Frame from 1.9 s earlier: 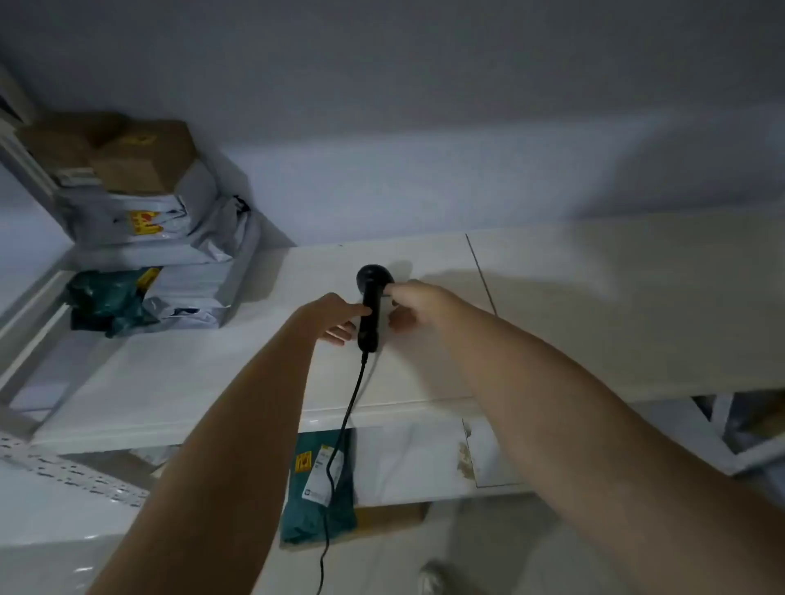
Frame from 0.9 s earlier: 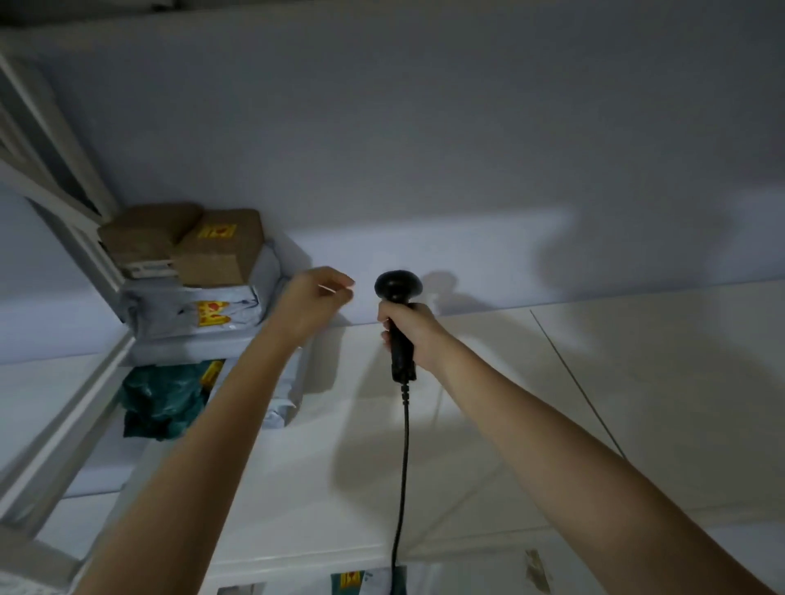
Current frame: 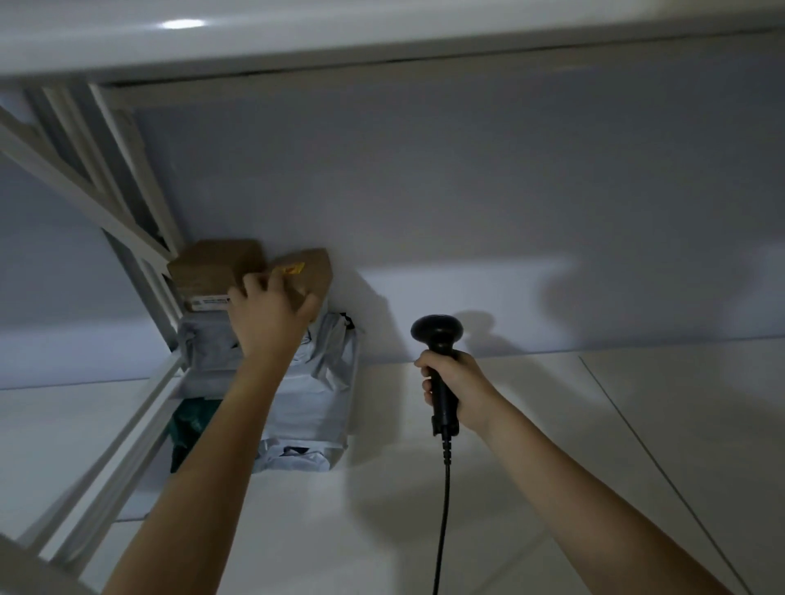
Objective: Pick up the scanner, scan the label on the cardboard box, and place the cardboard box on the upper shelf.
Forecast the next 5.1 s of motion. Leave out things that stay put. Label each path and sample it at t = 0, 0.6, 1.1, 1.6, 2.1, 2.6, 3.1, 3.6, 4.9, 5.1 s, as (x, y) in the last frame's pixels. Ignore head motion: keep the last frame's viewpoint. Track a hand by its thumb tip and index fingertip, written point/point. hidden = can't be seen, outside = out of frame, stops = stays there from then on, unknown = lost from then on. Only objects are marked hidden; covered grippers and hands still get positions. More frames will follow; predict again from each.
black corded barcode scanner: (442, 369) (485, 383) (520, 391) (566, 394) (575, 419) (568, 410) (520, 431) (515, 446) (510, 440) (510, 440)
oblong cardboard box with yellow fragile sticker: (298, 280) (433, 340) (458, 353) (461, 372) (471, 364) (458, 375) (408, 436) (407, 461) outside hidden
left hand: (309, 291)/(273, 280) (403, 358)/(415, 357) (426, 357)/(414, 341) (467, 383)/(442, 359) (484, 381)/(451, 352) (467, 391)/(436, 366) (414, 454)/(400, 435) (396, 466)/(381, 463) unknown
right hand: (414, 366)/(420, 365) (462, 352)/(454, 356) (488, 366)/(476, 362) (537, 384)/(541, 386) (541, 421)/(556, 441) (537, 409)/(539, 415) (499, 408)/(503, 413) (496, 421)/(516, 432) unknown

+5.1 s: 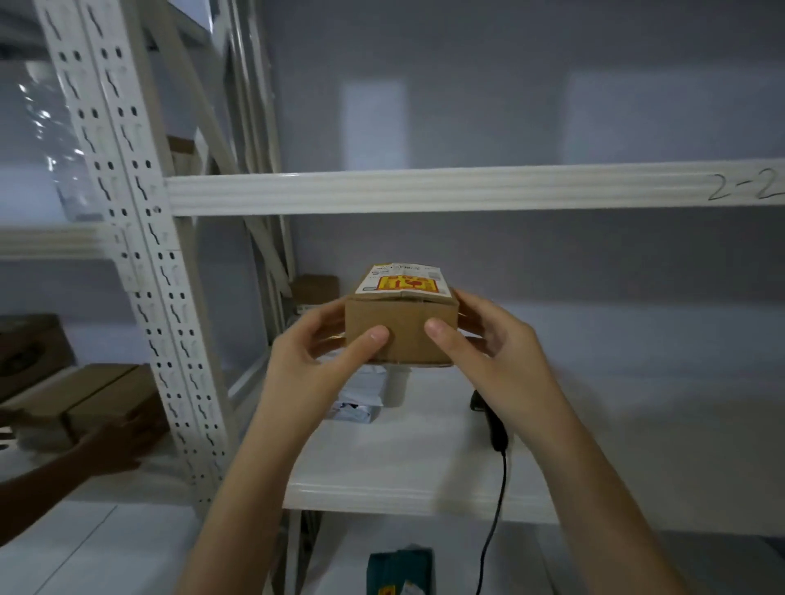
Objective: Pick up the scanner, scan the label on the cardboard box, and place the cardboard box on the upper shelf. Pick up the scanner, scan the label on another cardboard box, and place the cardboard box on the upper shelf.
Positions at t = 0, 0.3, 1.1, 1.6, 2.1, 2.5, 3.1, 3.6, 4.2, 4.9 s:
oblong cardboard box with yellow fragile sticker: (402, 315) (296, 202) (208, 154) stops
squarish cardboard box with white label: (315, 292) (315, 292) (315, 292) (315, 292) (315, 292) (315, 292) (318, 292) (371, 301) (434, 353) (464, 381)
left hand: (397, 336)/(370, 304) (254, 196)/(242, 170) (171, 145)/(163, 133) (171, 159)/(155, 157) (330, 338)/(325, 341) (326, 337)/(303, 322) (334, 302)/(300, 282) (344, 296)/(367, 318) (420, 359)/(418, 347) (460, 387)/(454, 389)
right hand: (432, 323)/(431, 282) (293, 187)/(317, 167) (194, 139)/(221, 148) (225, 159)/(238, 161) (363, 339)/(362, 340) (348, 350)/(350, 353) (345, 310)/(340, 314) (387, 303)/(378, 307) (438, 342)/(437, 345) (481, 418)/(481, 421)

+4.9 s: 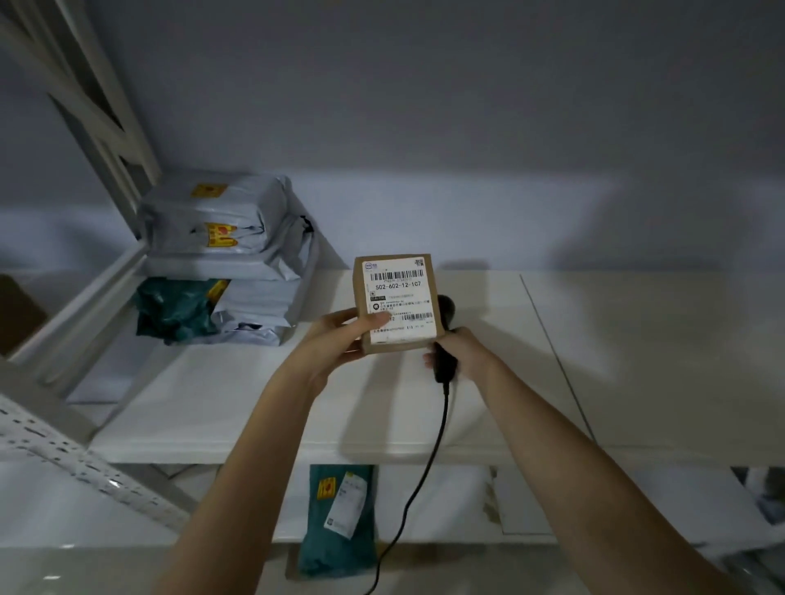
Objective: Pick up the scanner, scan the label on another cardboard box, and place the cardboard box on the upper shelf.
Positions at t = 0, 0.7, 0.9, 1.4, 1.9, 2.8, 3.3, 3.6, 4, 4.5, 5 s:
black corded barcode scanner: (445, 340) (458, 358) (454, 364) (470, 370) (467, 321) (455, 344) (438, 333) stops
squarish cardboard box with white label: (397, 302) (408, 300) (406, 300) (403, 304) (387, 311) (372, 333) (265, 360) outside hidden hidden hidden
left hand: (386, 318)/(382, 313) (407, 324)/(386, 306) (403, 325)/(381, 305) (399, 331)/(383, 310) (381, 332)/(366, 322) (354, 338)/(354, 344) (240, 408)/(234, 348) outside unknown
right hand: (424, 339)/(424, 343) (425, 369)/(435, 367) (424, 378)/(433, 377) (434, 389)/(447, 387) (446, 302)/(456, 315) (448, 314)/(453, 297) (303, 398)/(324, 335) outside/(6, 406) unknown

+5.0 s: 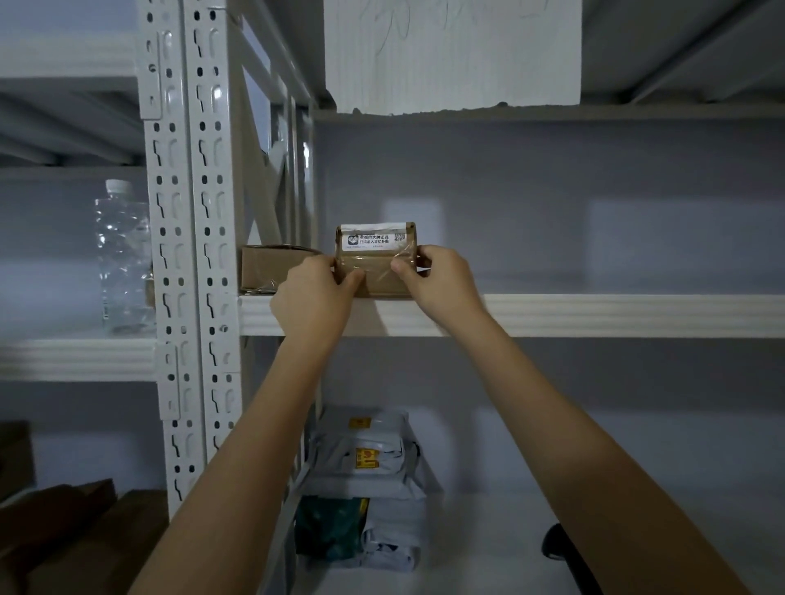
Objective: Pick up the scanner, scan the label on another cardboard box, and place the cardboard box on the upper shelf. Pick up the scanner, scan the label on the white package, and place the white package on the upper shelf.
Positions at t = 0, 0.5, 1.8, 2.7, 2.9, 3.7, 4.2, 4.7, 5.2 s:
black corded barcode scanner: (565, 552) (565, 552) (565, 552) (565, 552) (565, 552) (565, 552) (565, 552) (583, 574) (584, 511)
thick white package with yellow fragile stickers: (362, 442) (362, 442) (363, 438) (433, 451) (464, 447) (520, 469) (511, 494) (500, 508) (497, 486)
left hand: (358, 266)/(340, 281) (355, 302)/(350, 300) (336, 430)/(316, 431) (401, 440)/(387, 446) (442, 413)/(417, 420) (520, 446)/(493, 468) (495, 517)/(480, 494) (494, 531)/(478, 506) (495, 507)/(479, 484)
right hand: (393, 258)/(397, 259) (438, 300)/(442, 281) (396, 425)/(402, 431) (461, 447)/(466, 459) (483, 457)/(509, 451) (539, 510)/(557, 459) (538, 510)/(527, 500) (558, 552)/(584, 562) (564, 502)/(566, 502)

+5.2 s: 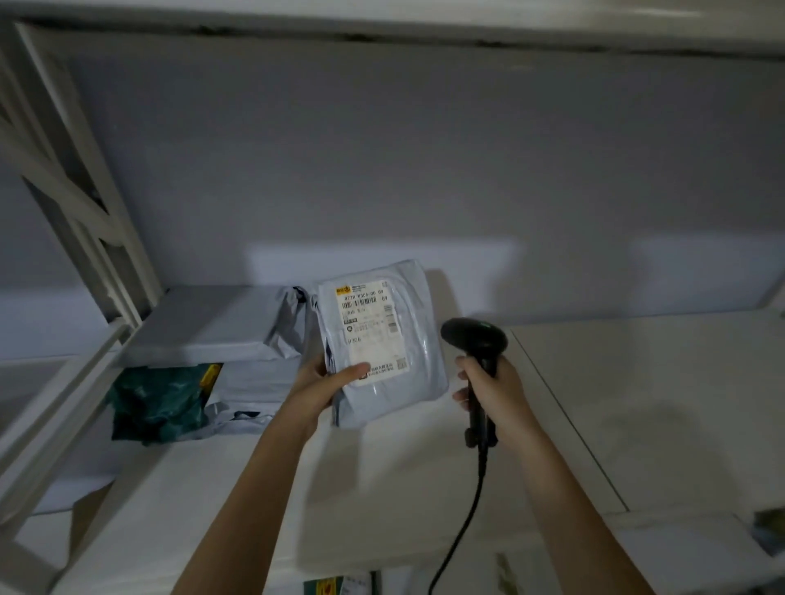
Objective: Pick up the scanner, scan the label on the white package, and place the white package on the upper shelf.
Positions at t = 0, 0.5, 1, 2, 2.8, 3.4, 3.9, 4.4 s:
black corded barcode scanner: (480, 372) (450, 356) (462, 358) (452, 408) stops
thick white package with yellow fragile stickers: (379, 342) (390, 332) (389, 331) (348, 364) (374, 403) (389, 393) outside outside
left hand: (370, 371)/(355, 343) (394, 364)/(379, 340) (392, 363)/(373, 339) (343, 363)/(336, 381) (289, 537)/(276, 442) unknown
right hand: (458, 359)/(460, 359) (424, 351)/(430, 372) (437, 349)/(441, 365) (429, 391)/(443, 402) (392, 483)/(408, 427) unknown

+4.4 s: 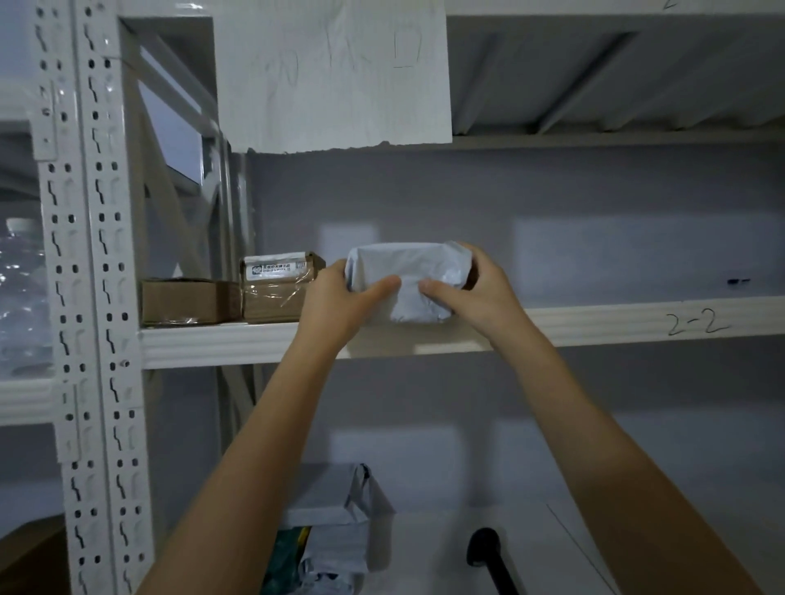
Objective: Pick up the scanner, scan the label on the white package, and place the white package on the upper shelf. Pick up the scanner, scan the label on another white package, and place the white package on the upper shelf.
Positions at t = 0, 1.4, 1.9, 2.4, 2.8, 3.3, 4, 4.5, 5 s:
black corded barcode scanner: (493, 562) (493, 562) (493, 562) (493, 562) (493, 562) (493, 562) (493, 562) (494, 565) (506, 514)
thick white package with yellow fragile stickers: (408, 282) (398, 258) hidden hidden hidden hidden hidden hidden hidden
large flat white package: (328, 493) (328, 493) (328, 493) (307, 491) (318, 481) (364, 456) (424, 505) (424, 513) (434, 494)

